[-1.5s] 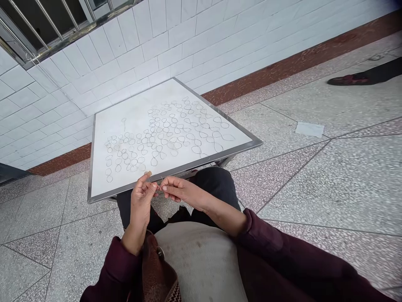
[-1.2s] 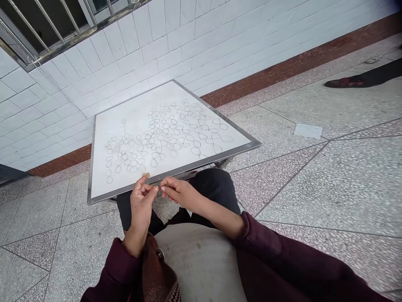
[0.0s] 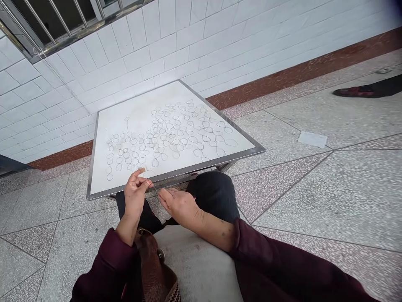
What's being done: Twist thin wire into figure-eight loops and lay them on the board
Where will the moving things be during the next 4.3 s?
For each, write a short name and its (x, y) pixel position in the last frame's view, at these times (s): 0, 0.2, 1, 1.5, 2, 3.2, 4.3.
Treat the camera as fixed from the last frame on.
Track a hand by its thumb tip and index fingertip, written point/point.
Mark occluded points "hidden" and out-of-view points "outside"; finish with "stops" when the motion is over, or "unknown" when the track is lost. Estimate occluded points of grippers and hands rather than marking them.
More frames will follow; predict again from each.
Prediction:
thin wire loop: (153, 184) (149, 180) (155, 178) (153, 178) (161, 180) (166, 185) (179, 175)
left hand: (150, 179)/(144, 169) (146, 175)/(140, 163) (155, 177)/(149, 166) (150, 176)/(144, 166) (162, 181)/(153, 163) (167, 186)/(163, 174) (171, 206)/(169, 189)
right hand: (162, 195)/(163, 202) (158, 198)/(160, 197) (161, 188)/(158, 190) (163, 193)/(160, 189) (163, 181)/(162, 182) (165, 182)/(167, 183) (178, 167)/(180, 169)

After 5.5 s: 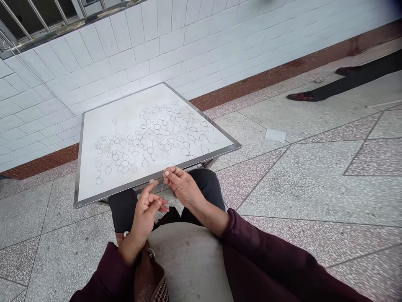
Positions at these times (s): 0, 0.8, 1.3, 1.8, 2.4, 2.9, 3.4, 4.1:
thin wire loop: (166, 176) (155, 189) (153, 191) (154, 190) (153, 190) (147, 191) (136, 190) (136, 184)
left hand: (161, 197)/(156, 182) (154, 190)/(148, 180) (151, 190)/(147, 180) (154, 195)/(147, 178) (153, 194)/(145, 180) (142, 189)/(134, 180) (131, 185)/(122, 177) (134, 185)/(124, 177)
right hand: (164, 171)/(166, 172) (153, 188)/(153, 187) (154, 192)/(155, 186) (157, 184)/(154, 187) (155, 184)/(155, 189) (150, 188)/(151, 185) (144, 201)/(146, 202) (142, 193)/(137, 192)

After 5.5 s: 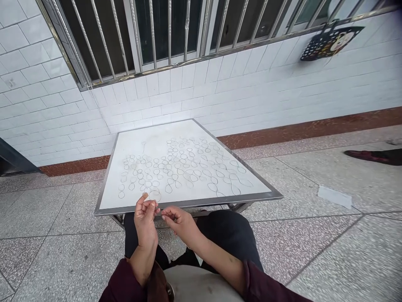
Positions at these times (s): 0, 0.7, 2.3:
thin wire loop: (157, 206) (166, 182) (150, 144)
left hand: (154, 201)/(146, 195) (163, 226)/(167, 225) (149, 234)/(158, 225)
right hand: (164, 216)/(163, 218) (168, 185)/(167, 186) (154, 148)/(153, 148)

